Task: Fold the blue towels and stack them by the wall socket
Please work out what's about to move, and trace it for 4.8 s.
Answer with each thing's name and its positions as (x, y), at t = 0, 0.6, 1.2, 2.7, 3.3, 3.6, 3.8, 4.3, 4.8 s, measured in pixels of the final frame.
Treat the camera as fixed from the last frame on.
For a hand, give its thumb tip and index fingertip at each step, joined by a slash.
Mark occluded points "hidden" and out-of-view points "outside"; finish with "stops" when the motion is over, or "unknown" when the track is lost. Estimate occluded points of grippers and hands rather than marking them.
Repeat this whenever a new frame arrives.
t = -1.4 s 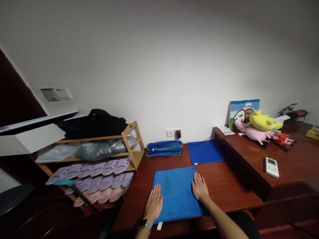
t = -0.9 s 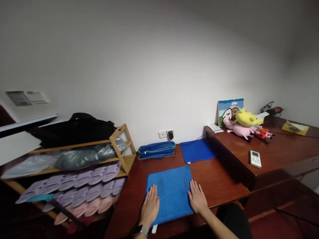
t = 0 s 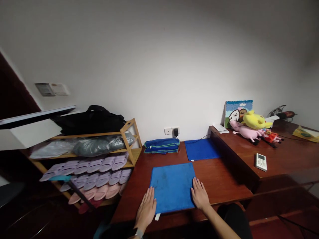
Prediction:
left hand: (154, 200)/(153, 188) (180, 196)/(181, 183) (159, 196)/(156, 186) (169, 172)/(166, 166) (167, 171)/(164, 165) (186, 173)/(185, 167) (170, 174)/(168, 168) (160, 176)/(158, 169) (170, 174)/(169, 166)
right hand: (192, 189)/(193, 180) (192, 196)/(193, 186) (192, 195)/(193, 186) (189, 169)/(190, 163) (189, 169)/(190, 163) (189, 169)/(190, 163) (189, 169)/(190, 163) (189, 170)/(190, 164) (188, 174)/(190, 167)

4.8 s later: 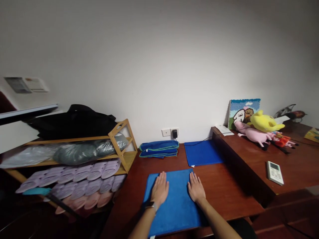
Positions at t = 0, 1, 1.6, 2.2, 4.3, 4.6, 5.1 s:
dark blue square towel: (202, 153) (202, 153) (202, 153) (202, 153) (209, 169) (215, 190) (223, 202)
left hand: (168, 182)/(167, 173) (153, 197)/(152, 187) (187, 203)/(186, 191) (152, 209)/(148, 198) unknown
right hand: (188, 182)/(190, 174) (191, 194)/(192, 183) (192, 199)/(192, 187) (194, 203)/(194, 191) (204, 191)/(204, 181) (209, 218)/(208, 202) (188, 230)/(183, 218)

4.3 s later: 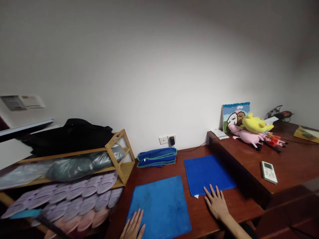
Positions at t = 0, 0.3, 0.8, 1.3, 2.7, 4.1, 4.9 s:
light blue square towel: (160, 206) (160, 206) (160, 206) outside hidden (222, 188) (215, 179)
dark blue square towel: (208, 174) (214, 195) (222, 205) stops
right hand: (205, 197)/(204, 187) (212, 226)/(210, 210) outside/(184, 228) outside outside/(273, 231) unknown

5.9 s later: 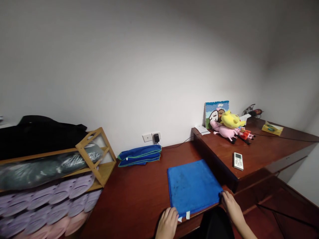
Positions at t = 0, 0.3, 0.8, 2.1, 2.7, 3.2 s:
light blue square towel: (193, 186) (192, 188) (190, 178) (184, 155) stops
large blue towel with green trim: (140, 153) (140, 153) (140, 153) (136, 153) (131, 156) hidden
left hand: (174, 216)/(179, 215) (174, 221)/(179, 216) (123, 208)/(125, 200) (117, 212)/(121, 202) (116, 206)/(119, 201) (127, 195)/(131, 201)
right hand: (223, 199)/(218, 196) (214, 198)/(211, 194) (186, 194)/(186, 184) (159, 153)/(158, 151) (136, 136)/(138, 136) (123, 198)/(136, 191)

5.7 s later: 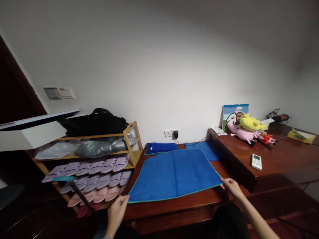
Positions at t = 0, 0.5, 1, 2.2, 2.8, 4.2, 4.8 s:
large blue towel with green trim: (175, 173) (177, 184) (176, 189) stops
left hand: (128, 198)/(125, 204) (134, 210)/(129, 212) (126, 223)/(127, 223) (189, 170)/(187, 164) (149, 174)/(146, 169) (156, 170)/(153, 165) (163, 173)/(161, 167)
right hand: (221, 177)/(226, 185) (227, 197)/(228, 199) (228, 206)/(229, 207) (200, 166)/(201, 161) stops

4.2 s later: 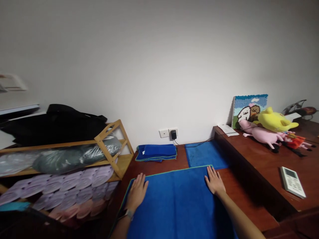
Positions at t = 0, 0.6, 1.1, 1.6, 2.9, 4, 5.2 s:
left hand: (148, 182)/(146, 175) (158, 185)/(156, 177) (145, 189)/(142, 180) (145, 188)/(142, 179) (127, 213)/(124, 201) (161, 237)/(162, 215) outside/(117, 233)
right hand: (206, 176)/(208, 167) (206, 175)/(208, 167) (207, 176)/(208, 167) (186, 195)/(187, 183) (211, 191)/(210, 179) (193, 228)/(190, 208) (233, 221)/(226, 201)

